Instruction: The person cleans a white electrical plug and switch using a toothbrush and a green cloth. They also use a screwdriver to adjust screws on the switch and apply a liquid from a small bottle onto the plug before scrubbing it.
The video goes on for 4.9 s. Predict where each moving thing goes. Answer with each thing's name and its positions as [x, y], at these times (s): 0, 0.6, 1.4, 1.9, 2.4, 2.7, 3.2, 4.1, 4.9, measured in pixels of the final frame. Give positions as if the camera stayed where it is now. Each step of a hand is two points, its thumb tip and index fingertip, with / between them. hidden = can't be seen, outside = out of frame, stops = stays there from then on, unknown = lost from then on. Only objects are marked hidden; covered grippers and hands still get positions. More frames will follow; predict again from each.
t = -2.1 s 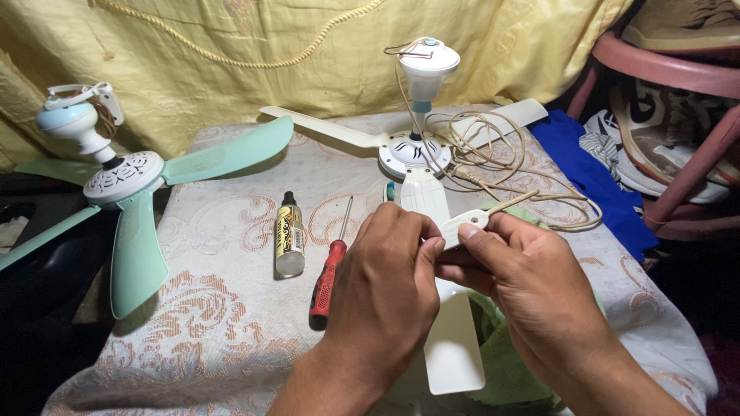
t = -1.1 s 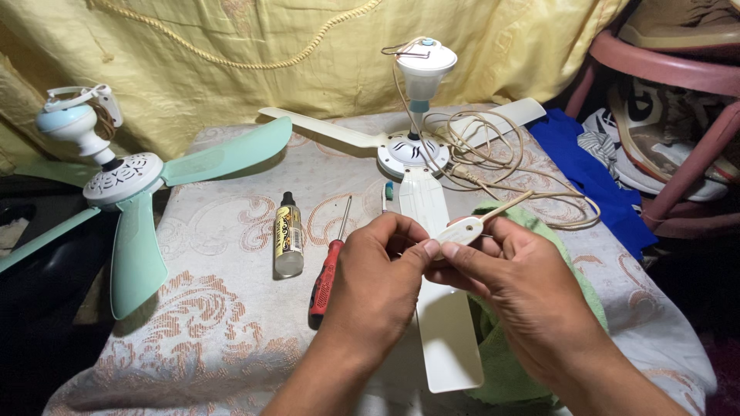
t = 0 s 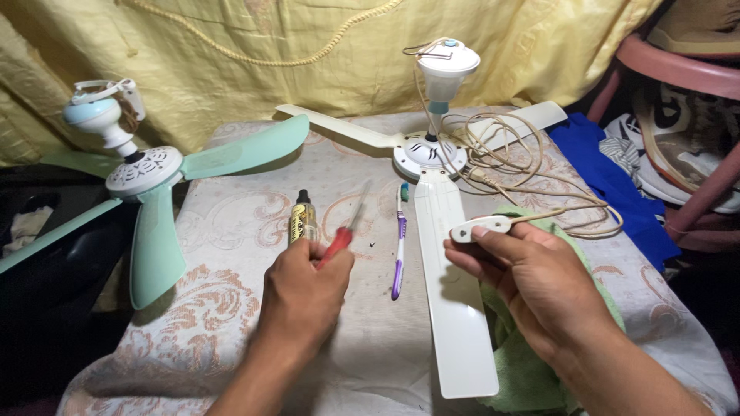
white inline cord switch: [481, 229] [508, 208] [507, 211] [508, 212] [508, 211] [507, 213] [510, 215] [507, 218] [508, 208]
red-handled screwdriver: [339, 244] [417, 278] [422, 279] [425, 279] [424, 277] [425, 276] [432, 279] [430, 279] [423, 285]
small dark screw: [462, 232] [488, 213] [488, 214] [490, 215] [489, 214] [489, 219] [491, 221] [488, 225] [490, 214]
left hand: [345, 254]/[330, 268] [419, 292]/[412, 288] [427, 293]/[416, 290] [431, 297]/[419, 296] [428, 295]/[417, 298] [424, 283]/[411, 300] [430, 304]/[411, 278] [429, 277]/[409, 292] [409, 269]/[426, 288]
right hand: [484, 230]/[471, 231] [509, 208]/[499, 211] [511, 209]/[505, 218] [512, 211]/[507, 220] [511, 209]/[502, 218] [507, 213]/[496, 216] [507, 216]/[498, 212] [505, 218]/[498, 216] [505, 208]/[502, 201]

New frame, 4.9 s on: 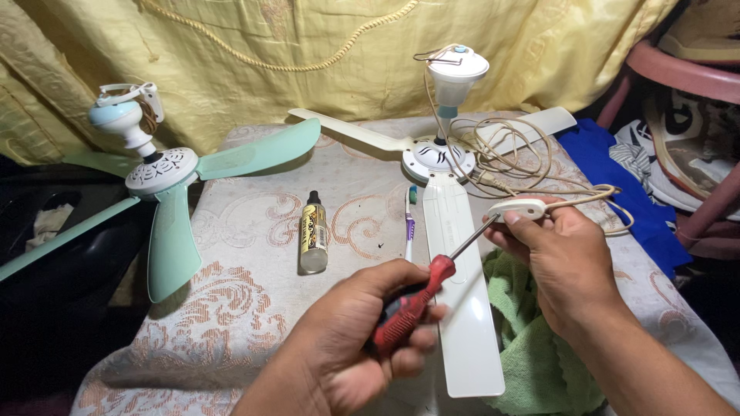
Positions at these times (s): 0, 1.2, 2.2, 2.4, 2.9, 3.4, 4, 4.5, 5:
red-handled screwdriver: [431, 281] [442, 262] [449, 274] [448, 272] [447, 273] [435, 269] [440, 268] [442, 266] [443, 273]
left hand: [417, 268]/[433, 287] [444, 285]/[443, 270] [451, 299]/[451, 296] [448, 292]/[448, 286] [454, 273]/[458, 311] [412, 258]/[427, 274] [451, 285]/[435, 293] [450, 259]/[456, 298] [448, 279]/[456, 305]

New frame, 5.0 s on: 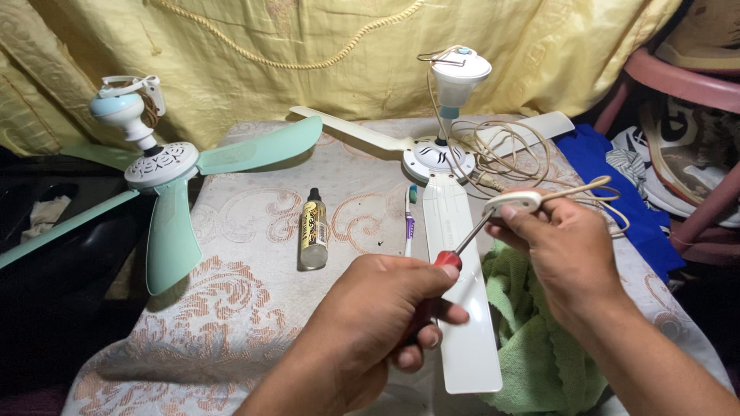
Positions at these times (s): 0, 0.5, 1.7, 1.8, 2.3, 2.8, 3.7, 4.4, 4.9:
white inline cord switch: [512, 203] [504, 212] [477, 233] stops
red-handled screwdriver: [444, 267] [435, 272] [364, 235] [355, 253] stops
left hand: [448, 272]/[456, 298] [434, 301]/[424, 284] [348, 265]/[352, 238] [350, 258]/[362, 235] [365, 245]/[375, 254] [458, 224]/[456, 228] [473, 229]/[467, 237] [470, 232]/[468, 238] [475, 228]/[461, 236]
right hand: [510, 208]/[501, 203] [501, 213]/[492, 218] [503, 213]/[473, 230] [500, 216]/[471, 234] [514, 214]/[478, 237] [510, 209]/[476, 227] [495, 214]/[470, 239] stops

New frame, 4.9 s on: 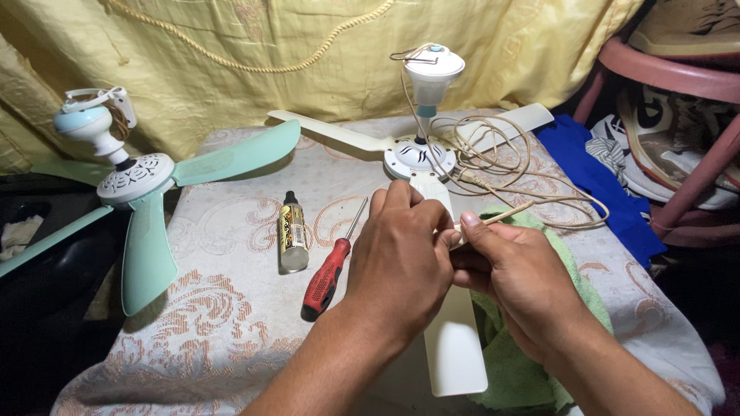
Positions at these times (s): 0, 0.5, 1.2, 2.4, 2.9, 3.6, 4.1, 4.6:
white inline cord switch: [453, 237] [451, 241] [463, 234] [480, 216] stops
red-handled screwdriver: [333, 263] [333, 263] [339, 259] [412, 269] [410, 268] [417, 269] [419, 267] [426, 263]
small dark screw: hidden hidden [479, 235] [496, 217] stops
small dark screw: hidden hidden [445, 233] [464, 214] stops
left hand: [451, 232]/[439, 241] [455, 237]/[433, 246] [345, 297]/[321, 276] [415, 286]/[413, 295] [412, 282]/[406, 298] [419, 284]/[414, 298] [426, 278]/[415, 296] [434, 281]/[401, 274]
right hand: [469, 216]/[445, 246] [474, 222]/[445, 244] [497, 220]/[473, 234] [514, 204]/[487, 213] stops

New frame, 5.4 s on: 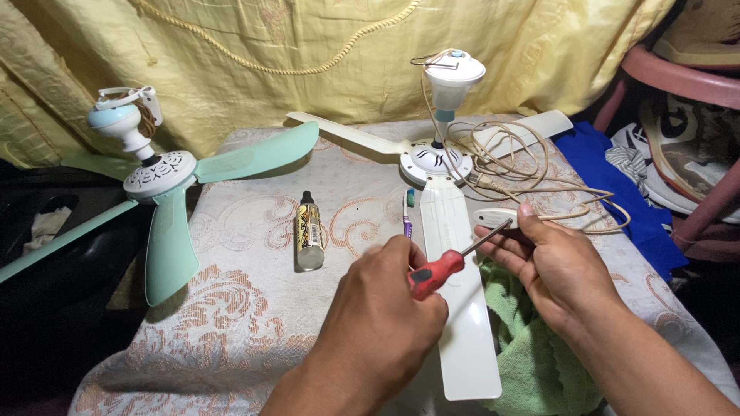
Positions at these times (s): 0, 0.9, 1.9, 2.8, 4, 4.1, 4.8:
white inline cord switch: [498, 218] [498, 222] [495, 222] [490, 217] [489, 235] [490, 229] [486, 218]
red-handled screwdriver: [442, 268] [440, 276] [437, 280] [432, 287] [432, 291] [427, 289] [404, 311]
small dark screw: [481, 217] [481, 221] [478, 221] [472, 216] [472, 238] [472, 232] [467, 223]
left hand: [428, 300]/[416, 272] [453, 300]/[434, 300] [429, 283]/[426, 310] [419, 275]/[436, 295] [436, 323]/[417, 322] [451, 297]/[439, 294] [434, 329]/[425, 308]
right hand: [530, 205]/[501, 219] [527, 210]/[498, 221] [525, 209]/[497, 227] [519, 204]/[489, 224] [506, 220]/[488, 245] [510, 213]/[489, 239] [509, 200]/[488, 232]

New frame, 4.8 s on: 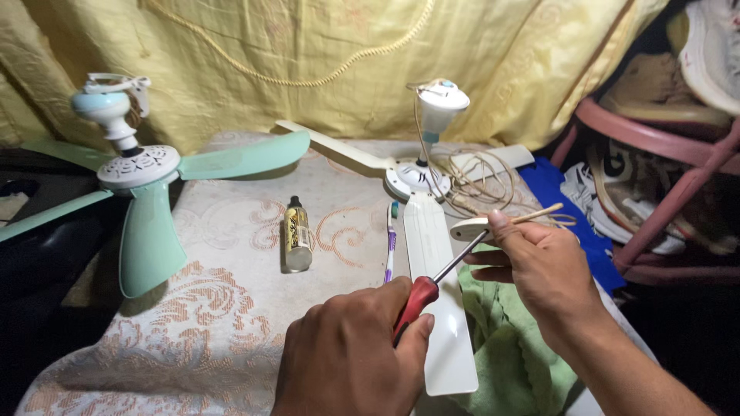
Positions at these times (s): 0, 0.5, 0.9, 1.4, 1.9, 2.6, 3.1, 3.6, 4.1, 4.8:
white inline cord switch: [475, 229] [476, 212] [478, 237] [485, 233] [468, 231] [477, 286] [471, 312] [462, 300] [473, 288] [488, 315]
red-handled screwdriver: [419, 297] [420, 312] [448, 310] [455, 319] [437, 307] [349, 265] [368, 254] stops
green cloth: [517, 329] [517, 329] [517, 329] [517, 329] [517, 329] [517, 329] [517, 329] [517, 329] [533, 332] [507, 340]
small dark screw: [458, 232] [456, 210] [460, 236] [467, 230] [450, 225] [467, 294] [458, 321] hidden hidden hidden
left hand: [434, 321]/[423, 304] [395, 297]/[429, 310] [454, 318]/[444, 295] [443, 297]/[462, 324] [441, 327]/[428, 316] [351, 276]/[346, 264] [393, 280]/[372, 256] [470, 297]/[461, 306] [473, 283]/[471, 291] [518, 304]/[511, 317]
right hand: [496, 213]/[475, 242] [514, 202]/[471, 212] [507, 226]/[477, 247] [520, 224]/[481, 240] [497, 225]/[464, 241] [496, 253]/[472, 275] [483, 275]/[467, 304] [525, 287]/[536, 280] [567, 259]/[533, 256] [504, 301]/[481, 297]

